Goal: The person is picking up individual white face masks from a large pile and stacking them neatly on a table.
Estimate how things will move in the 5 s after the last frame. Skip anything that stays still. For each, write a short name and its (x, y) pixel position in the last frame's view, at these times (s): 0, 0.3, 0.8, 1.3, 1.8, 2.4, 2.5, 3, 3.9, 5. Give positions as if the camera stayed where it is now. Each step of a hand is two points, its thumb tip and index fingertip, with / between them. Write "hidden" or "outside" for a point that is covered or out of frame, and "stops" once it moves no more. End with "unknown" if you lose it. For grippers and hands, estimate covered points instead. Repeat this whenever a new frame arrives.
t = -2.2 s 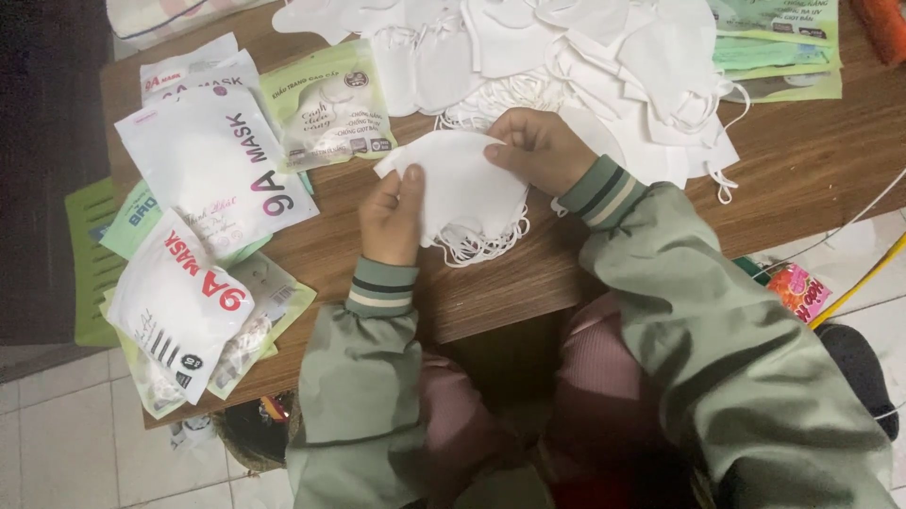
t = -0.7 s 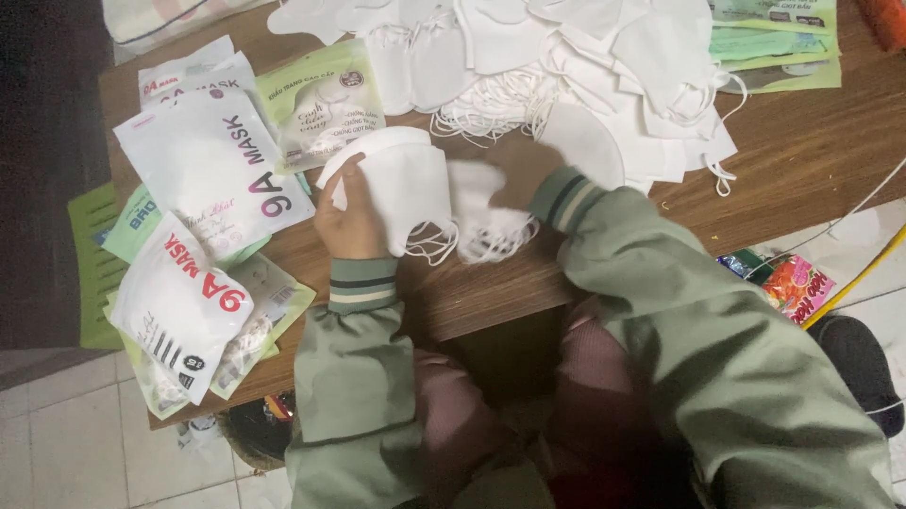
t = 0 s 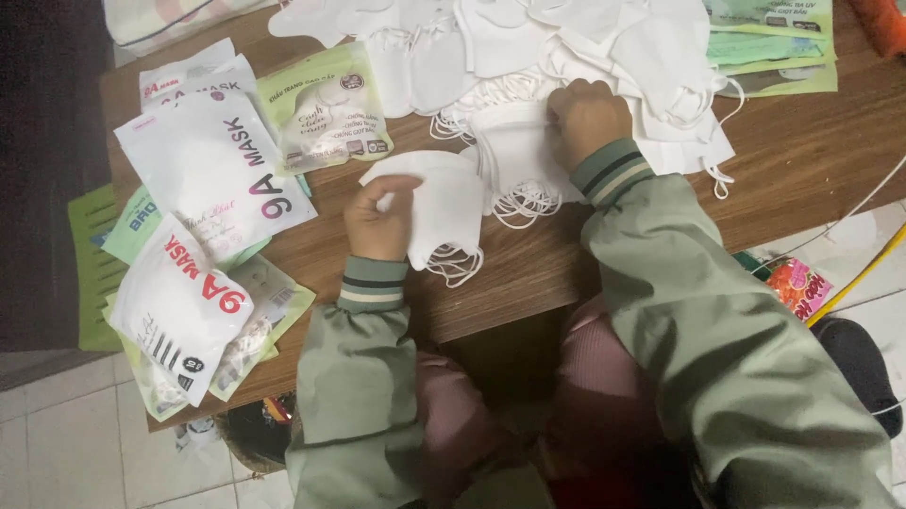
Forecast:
stack of white face masks: (433, 205) (428, 202) (447, 203) (447, 206) (447, 205) (448, 207) (448, 208) (448, 207) (456, 212) (446, 203)
white face mask: (518, 141) (510, 135) (468, 203) (456, 201) (456, 201) (457, 202) (457, 203) (455, 203) hidden hidden
white face mask: hidden hidden hidden (515, 143) (515, 143) (517, 145) (516, 146) (515, 148) (478, 197) (450, 197)
left hand: (406, 190)/(416, 181) (401, 188)/(408, 174) (422, 174)/(424, 171) (417, 181)/(414, 174) (417, 182)/(413, 174) (416, 182)/(413, 175) (417, 183)/(413, 175) (410, 177)/(414, 176) (414, 179)/(429, 177) (404, 178)/(414, 175)
right hand: (564, 122)/(558, 119) (541, 104)/(544, 94) (481, 170)/(476, 163) (548, 147)/(548, 109) (554, 128)/(551, 113) (553, 124)/(550, 111) (555, 114)/(552, 111) (547, 146)/(543, 129) (487, 175)/(482, 172) (534, 152)/(530, 112)

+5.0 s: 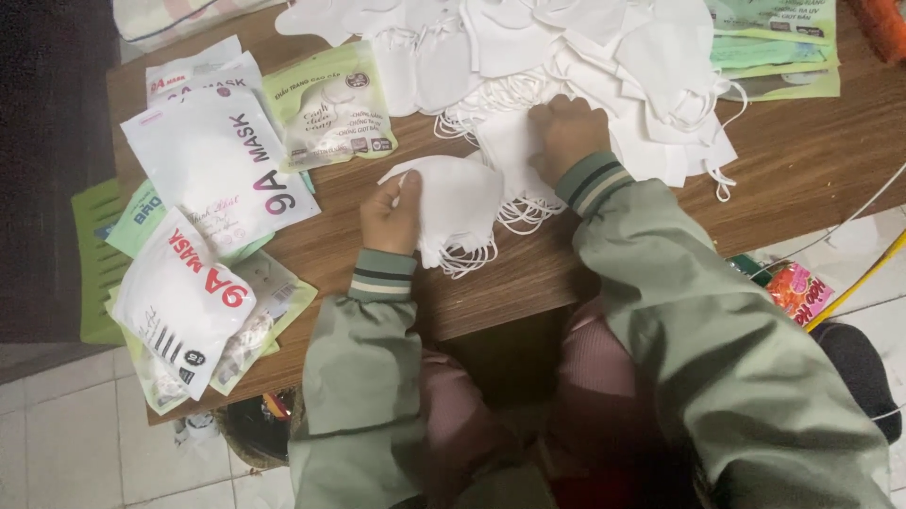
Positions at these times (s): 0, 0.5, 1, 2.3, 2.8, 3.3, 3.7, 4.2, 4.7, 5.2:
stack of white face masks: (449, 204) (452, 207) (467, 213) (467, 203) (440, 195) (441, 199) (442, 201) (439, 201) (455, 204) (445, 200)
white face mask: (512, 150) (515, 153) (528, 102) (472, 194) (440, 189) (441, 194) (442, 194) hidden hidden hidden
white face mask: hidden hidden hidden hidden (516, 156) (516, 156) (517, 160) (495, 155) (463, 194) (449, 194)
left hand: (407, 178)/(418, 175) (411, 178)/(422, 176) (439, 186)/(443, 178) (442, 172)/(418, 128) (406, 185)/(409, 162) (417, 186)/(421, 167) (415, 183)/(421, 164) (413, 163)/(417, 160) (429, 171)/(431, 168) (419, 172)/(418, 168)
right hand: (536, 154)/(533, 115) (543, 143)/(541, 132) (560, 91)/(558, 61) (478, 185)/(476, 165) (541, 157)/(539, 119) (548, 141)/(548, 130) (546, 148)/(543, 140) (511, 132)/(509, 121) (482, 172)/(476, 160) (545, 147)/(536, 125)

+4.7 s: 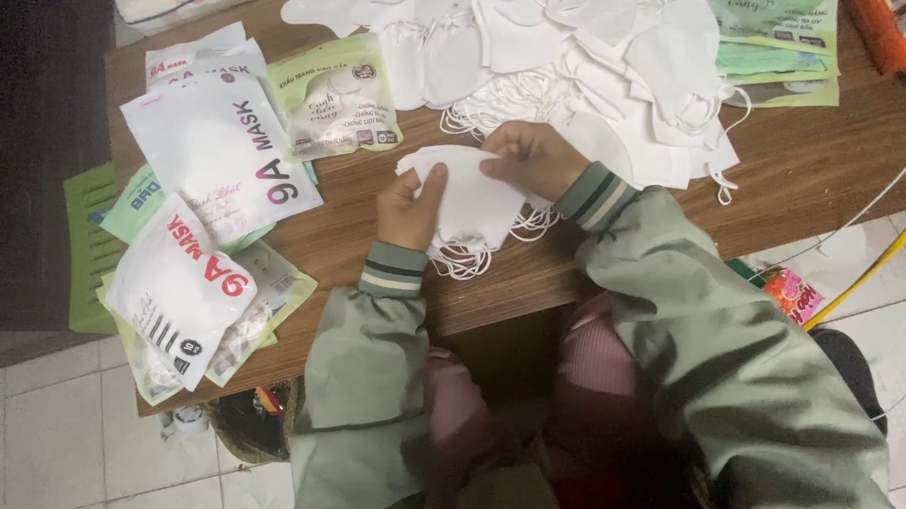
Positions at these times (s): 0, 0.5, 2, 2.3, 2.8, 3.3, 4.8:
stack of white face masks: (462, 201) (452, 196) (464, 201) (467, 198) (433, 175) (432, 177) (441, 181)
white face mask: hidden (524, 160) (481, 187) (474, 188) (433, 165) (432, 167) (442, 171)
white face mask: hidden hidden hidden hidden (525, 159) (524, 151) (541, 146)
left hand: (437, 167)/(439, 164) (427, 167)/(426, 164) (424, 169)/(438, 170) (439, 171)/(444, 169) (384, 161)/(387, 154) (392, 163)/(402, 159) (405, 164)/(411, 157)
right hand: (490, 170)/(485, 158) (552, 147)/(544, 125) (505, 159)/(496, 156) (489, 171)/(483, 148) (550, 155)/(549, 128) (561, 137)/(561, 124) (569, 139)/(573, 116)

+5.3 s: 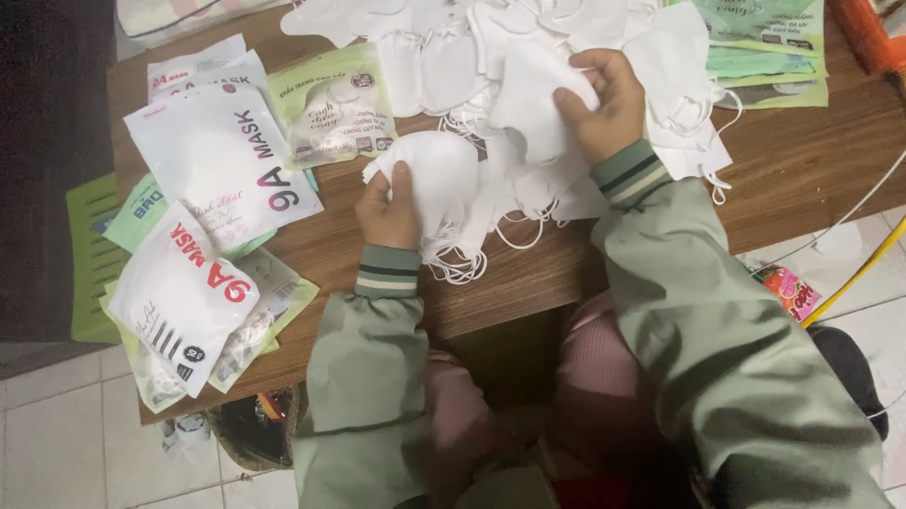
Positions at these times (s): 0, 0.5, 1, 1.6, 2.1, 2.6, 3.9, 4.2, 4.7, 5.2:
stack of white face masks: (433, 182) (461, 193) (467, 197) (460, 193) (457, 190) (447, 196) (449, 195) (446, 194) (464, 202) (470, 202)
white face mask: (538, 99) (479, 178) (473, 188) (462, 187) (459, 183) hidden hidden hidden hidden hidden
white face mask: hidden hidden hidden (538, 149) (533, 108) (514, 155) (452, 188) (448, 187) hidden hidden
white face mask: hidden hidden hidden hidden hidden hidden (521, 170) (524, 115) (481, 191) (479, 195)
left hand: (400, 169)/(408, 164) (427, 169)/(432, 166) (437, 174)/(441, 170) (431, 176)/(436, 169) (427, 181)/(413, 142) (412, 166)/(419, 161) (411, 169)/(417, 169) (409, 172)/(419, 177) (427, 171)/(437, 171) (434, 174)/(443, 173)
right hand: (563, 97)/(578, 61) (500, 163)/(490, 138) (490, 172)/(483, 148) (556, 146)/(554, 91) (565, 90)/(564, 79) (520, 143)/(510, 137) (532, 148)/(538, 137) (551, 101)/(553, 87) (494, 164)/(489, 156) (486, 162)/(485, 158)

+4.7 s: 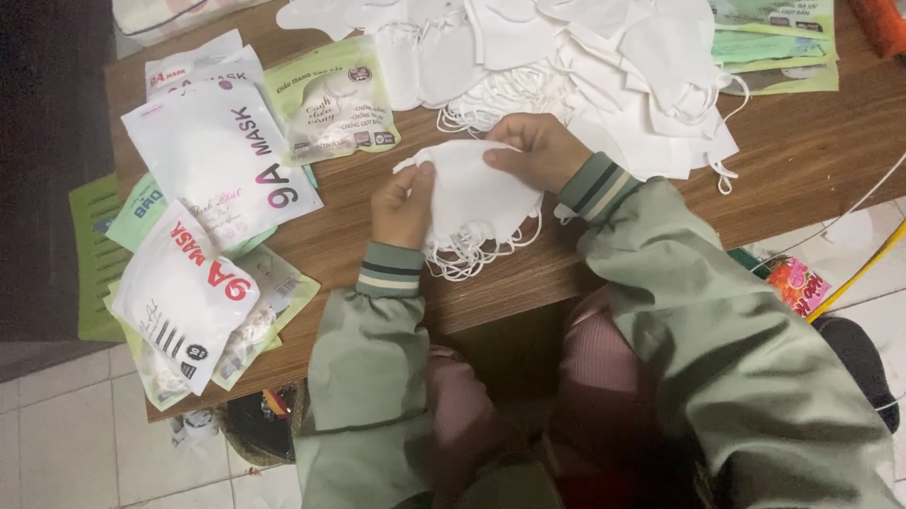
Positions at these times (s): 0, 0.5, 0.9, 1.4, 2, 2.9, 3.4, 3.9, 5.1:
stack of white face masks: (462, 198) (468, 198) (457, 190) (456, 191) (454, 191) (450, 195) (458, 191) (379, 156) (487, 196)
white face mask: (478, 187) (476, 191) (461, 183) (460, 184) (457, 183) hidden hidden hidden hidden
white face mask: hidden hidden (520, 178) (506, 138) (501, 118) (478, 159) (469, 176) (378, 149) hidden
left hand: (423, 167)/(433, 167) (430, 170)/(440, 169) (412, 167)/(422, 167) (410, 168)/(422, 167) (413, 168)/(421, 168) (409, 167)/(418, 165) (415, 167)/(426, 168) (326, 164)/(332, 162) (451, 176)/(453, 171)
right hand: (490, 160)/(486, 151) (483, 158)/(482, 153) (513, 178)/(502, 145) (519, 141)/(525, 130) (538, 101)/(542, 89) (511, 133)/(509, 123) (492, 145)/(494, 134) (457, 182)/(465, 159) (607, 102)/(615, 57)

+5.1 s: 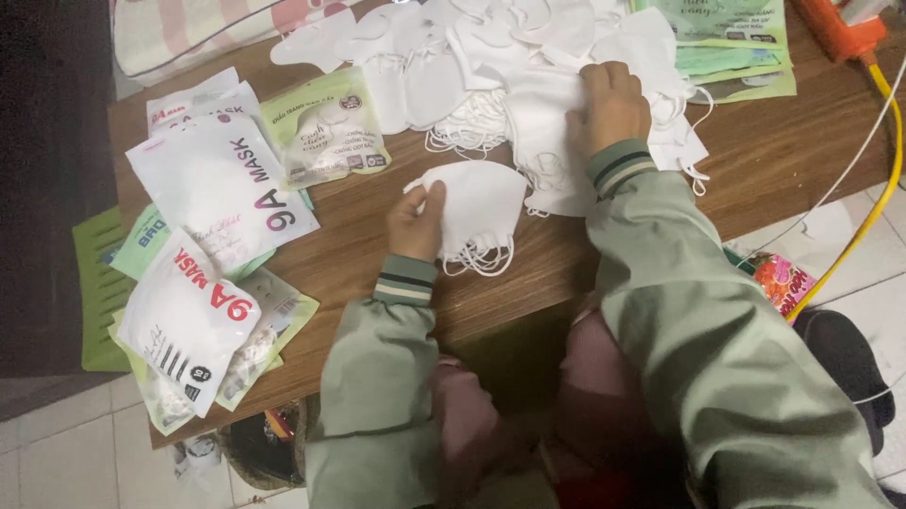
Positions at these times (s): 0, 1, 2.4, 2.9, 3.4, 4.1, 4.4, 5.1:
stack of white face masks: (473, 206) (473, 197) (463, 196) (421, 182) (417, 182) (449, 188) (421, 182) (425, 181)
white face mask: (545, 113) (523, 102) (462, 188) (421, 176) (416, 176) hidden hidden hidden
small bunch of white face masks: hidden hidden hidden (481, 206) (480, 192) (479, 202) (479, 206) (493, 161)
left hand: (437, 189)/(439, 184) (439, 179)/(443, 178) (446, 184)/(450, 165) (403, 178)/(401, 159) (395, 178)/(393, 159) (418, 170)/(419, 168) (391, 169)/(395, 166) (390, 172)/(390, 171)
right hand: (581, 113)/(584, 72) (558, 100)/(567, 68) (467, 164)/(462, 154) (481, 188)/(483, 147) (488, 154)/(485, 143) (470, 171)/(470, 166) (471, 182)/(472, 158) (496, 161)/(507, 133)

